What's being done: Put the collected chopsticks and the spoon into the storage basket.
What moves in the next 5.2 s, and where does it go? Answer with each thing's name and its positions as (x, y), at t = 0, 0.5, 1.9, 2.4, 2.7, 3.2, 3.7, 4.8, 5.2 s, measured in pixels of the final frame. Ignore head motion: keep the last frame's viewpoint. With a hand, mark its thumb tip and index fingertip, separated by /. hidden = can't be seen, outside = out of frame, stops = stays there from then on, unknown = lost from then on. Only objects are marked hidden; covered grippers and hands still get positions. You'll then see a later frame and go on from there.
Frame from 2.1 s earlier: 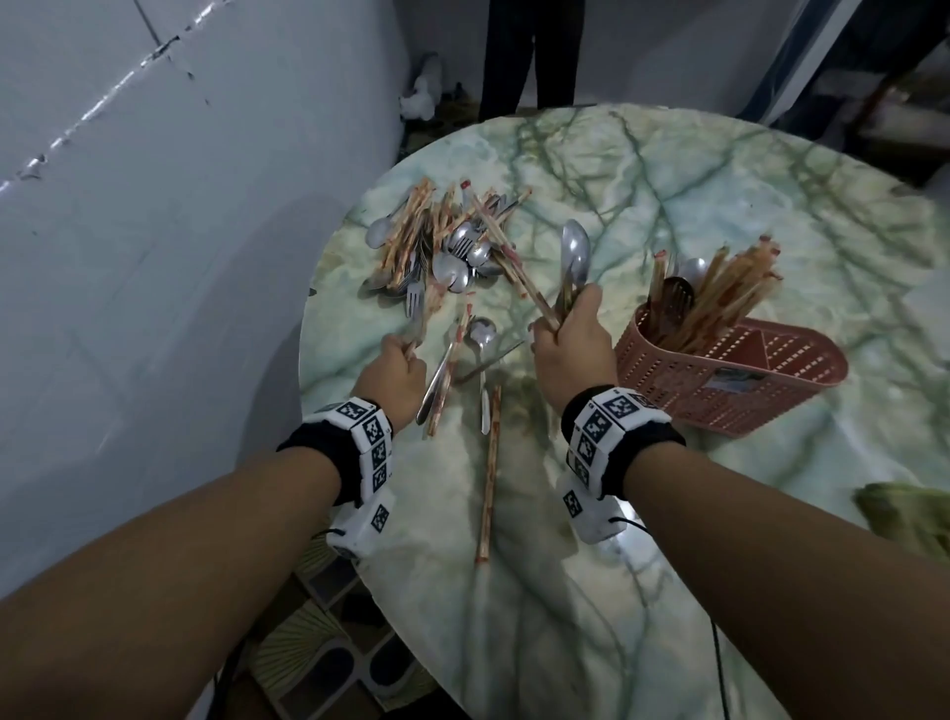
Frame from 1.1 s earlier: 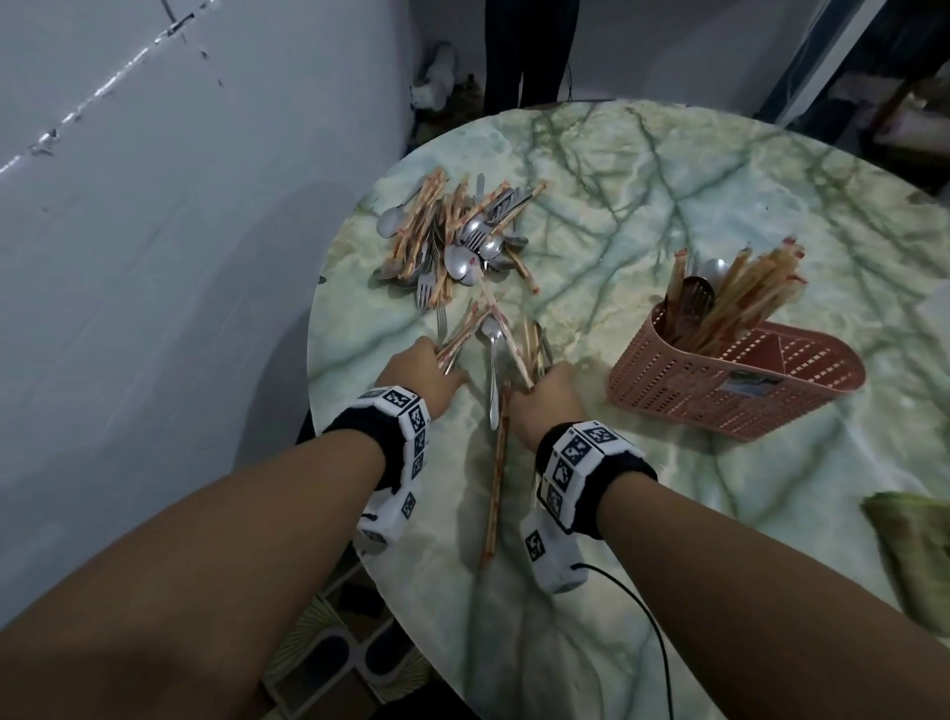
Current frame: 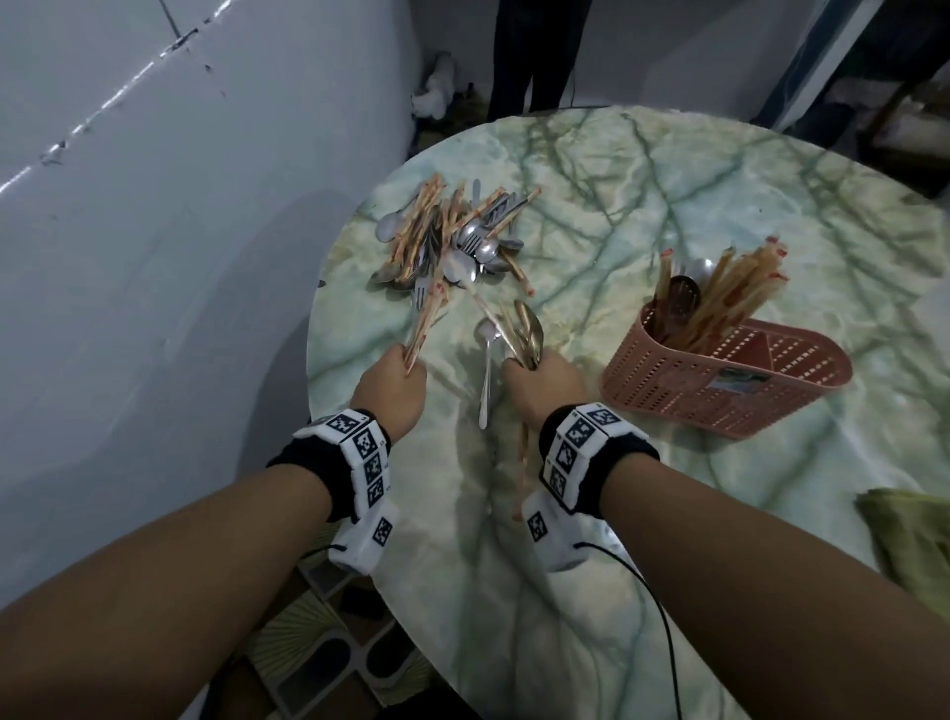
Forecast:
bunch of wrapped chopsticks and spoons: (518, 338) (471, 354) (872, 143) (754, 217) (704, 241) (733, 240) (723, 243) (747, 229) (722, 243)
bunch of wrapped chopsticks and forks: (423, 327) (404, 324) (627, 282) (626, 283) (625, 290) stops
metal spoon: (485, 364) (486, 344) hidden hidden hidden hidden hidden hidden hidden
left hand: (419, 359)/(417, 373) (401, 358)/(398, 374) (647, 318)/(639, 335) (645, 324)/(642, 340) (646, 315)/(653, 336) (656, 314)/(647, 338) (645, 314)/(642, 335) (641, 313)/(633, 326) (636, 317)/(633, 323)
right hand: (508, 361)/(515, 376) (485, 387)/(497, 381) (796, 181)/(800, 200) (701, 252)/(735, 255) (665, 286)/(695, 274) (689, 290)/(727, 254) (683, 294)/(715, 276) (714, 247)/(736, 252) (683, 288)/(712, 265)

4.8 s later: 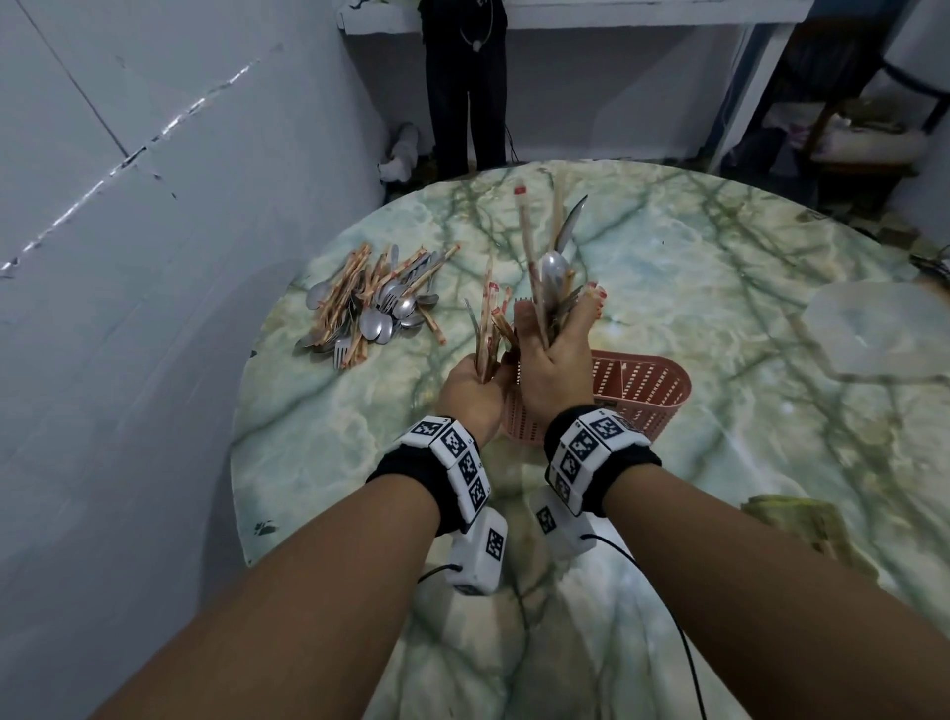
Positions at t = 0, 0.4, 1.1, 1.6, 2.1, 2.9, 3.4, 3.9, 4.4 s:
bunch of wrapped chopsticks and spoons: (549, 282) (549, 292) (559, 279) (555, 287) (549, 286) (539, 306) (540, 318) (551, 322) (526, 336)
bunch of wrapped chopsticks and forks: (487, 338) (487, 338) (488, 336) (488, 335) (442, 271) (446, 325) (469, 337) (483, 331) (485, 328)
left hand: (508, 356)/(505, 367) (504, 359)/(502, 365) (505, 362)/(502, 368) (505, 359)/(500, 363) (515, 285)/(495, 314) (470, 348)/(465, 348) (499, 364)/(501, 368) (507, 361)/(507, 375) (512, 363)/(506, 378)
right hand: (520, 300)/(551, 300) (524, 333)/(546, 311) (525, 315)/(536, 307) (506, 302)/(538, 296) (521, 342)/(544, 310) (513, 358)/(523, 337) (514, 361)/(536, 371) (516, 342)/(563, 288) (529, 333)/(532, 323)

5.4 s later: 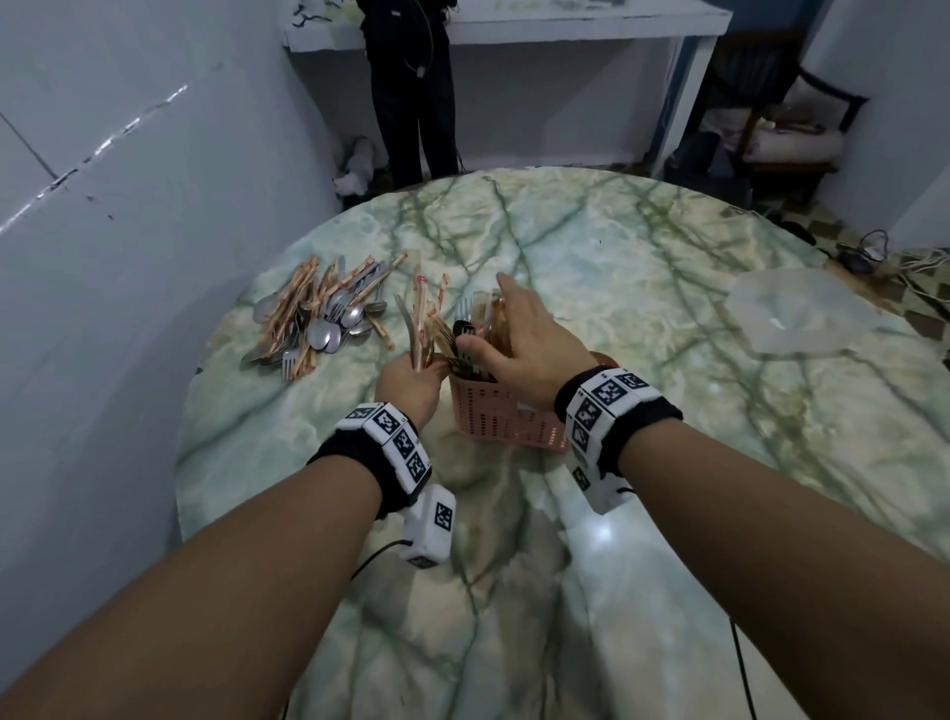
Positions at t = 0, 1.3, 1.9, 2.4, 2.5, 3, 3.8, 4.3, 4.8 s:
bunch of wrapped chopsticks and forks: (420, 330) (553, 247) (568, 272) (570, 270) (576, 285) (552, 328) hidden hidden (570, 349)
left hand: (447, 352)/(442, 370) (582, 270)/(567, 272) (592, 288)/(576, 292) (593, 290)/(573, 293) (597, 309)/(578, 315) (574, 341)/(561, 339) (601, 356)/(578, 335) (589, 342)/(574, 294) (438, 344)/(420, 323)
right hand: (461, 337)/(503, 270) (548, 423)/(569, 372) (543, 422)/(560, 373) (545, 425)/(564, 372) (542, 425)/(562, 372) (551, 421)/(566, 364) (552, 419)/(564, 366) (553, 421)/(598, 326) (472, 488)/(478, 466)

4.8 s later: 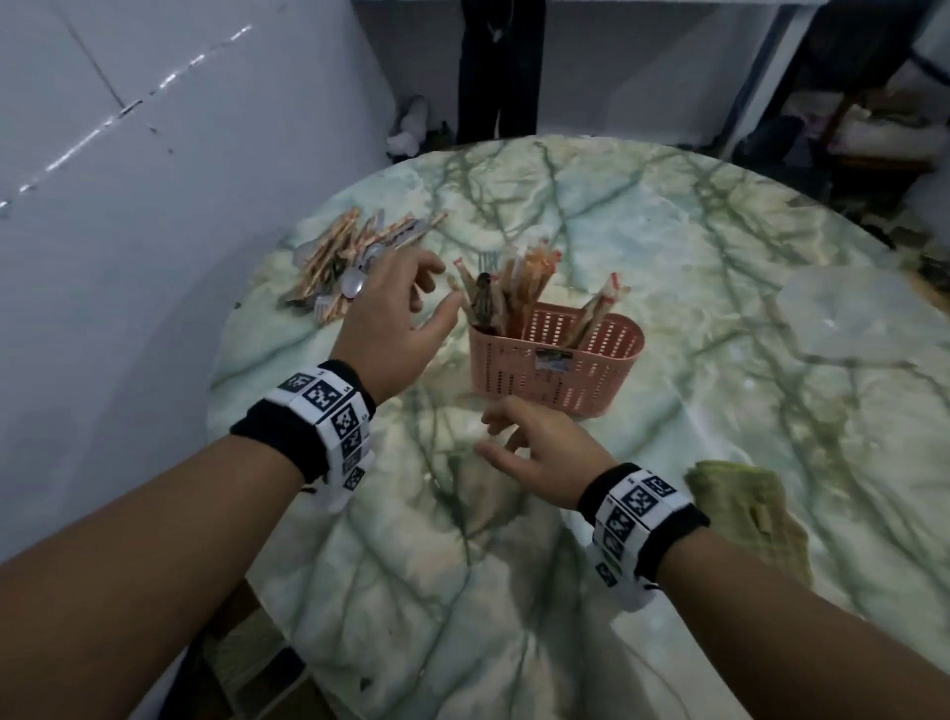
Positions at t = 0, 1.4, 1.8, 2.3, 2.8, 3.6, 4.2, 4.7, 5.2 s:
pile of cutlery and wrapped chopsticks: (344, 263) (349, 261) (356, 273) (352, 332) (364, 413) (348, 425) (342, 431) stops
small bunch of wrapped chopsticks: hidden hidden hidden hidden hidden hidden hidden (333, 255) (384, 366)
left hand: (458, 295)/(442, 273) (350, 244)/(347, 231) (357, 265)/(360, 251) (351, 322)/(353, 302) (364, 404)/(358, 369) (300, 400)/(338, 382) (320, 413)/(334, 394) (314, 416)/(342, 401) (318, 399)/(342, 388)
right hand: (476, 443)/(485, 424) (356, 250)/(390, 237) (360, 272)/(375, 257) (354, 332)/(369, 314) (368, 415)/(376, 384) (406, 392)/(388, 378) (399, 393)/(385, 385) (327, 300)/(338, 271) (409, 389)/(402, 378)

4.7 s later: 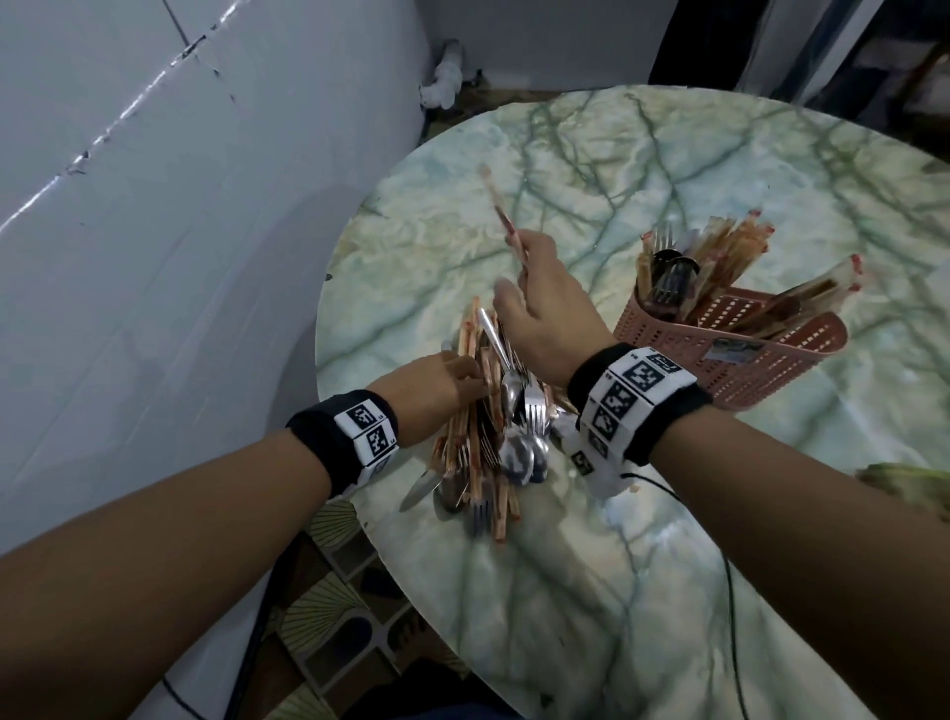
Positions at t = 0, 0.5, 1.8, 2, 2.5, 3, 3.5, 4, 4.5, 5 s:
small bunch of wrapped chopsticks: (508, 226) (526, 351) (450, 351) (449, 348) (494, 270) (501, 315) (465, 398) (460, 362) (450, 269) (456, 288)
small bunch of wrapped chopsticks with spoon: hidden hidden hidden hidden hidden (440, 364) (403, 381) (426, 417) (456, 403) (390, 402)
left hand: (448, 404)/(477, 388) (454, 386)/(479, 375) (436, 383)/(427, 394) (449, 394)/(440, 393) (475, 386)/(448, 391) (455, 358)/(439, 368) (377, 395)/(364, 409) (405, 407)/(426, 394) (436, 394)/(442, 389) (383, 374)/(396, 374)
right hand: (500, 280)/(506, 245) (557, 378)/(544, 365) (454, 367)/(473, 369) (462, 379)/(476, 380) (492, 303)/(512, 294) (522, 344)/(527, 343) (501, 406)/(487, 409) (503, 402)/(493, 388) (469, 306)/(477, 288) (485, 317)/(500, 325)

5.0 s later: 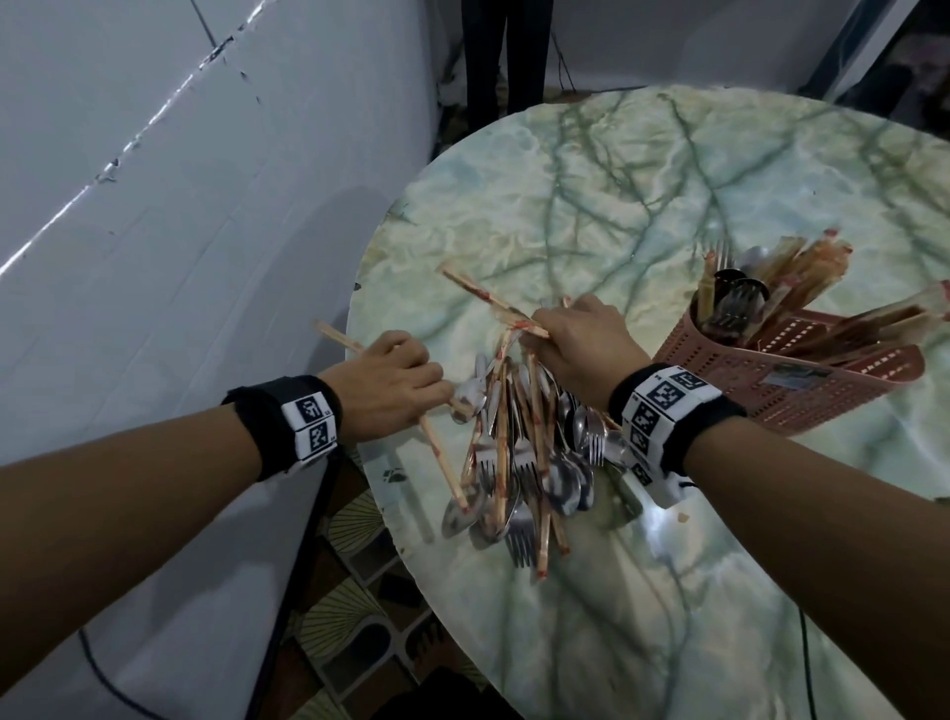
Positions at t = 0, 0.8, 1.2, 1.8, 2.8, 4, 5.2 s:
small bunch of wrapped chopsticks: (497, 304) (513, 309) (508, 318) (464, 414) (480, 365) (493, 296) (461, 351)
small bunch of wrapped chopsticks with spoon: (427, 423) (471, 395) (463, 405) (406, 490) (468, 486) (442, 462) (395, 436)
left hand: (421, 395)/(433, 394) (458, 373)/(483, 374) (462, 371)/(481, 377) (421, 468)/(451, 477) (481, 467)/(495, 475) (465, 422)/(483, 432) (415, 402)/(424, 408)
right hand: (527, 335)/(542, 344) (531, 343)/(544, 348) (531, 347)/(535, 347) (510, 436)/(495, 438) (518, 392)/(513, 390) (521, 329)/(514, 332) (474, 367)/(489, 382)

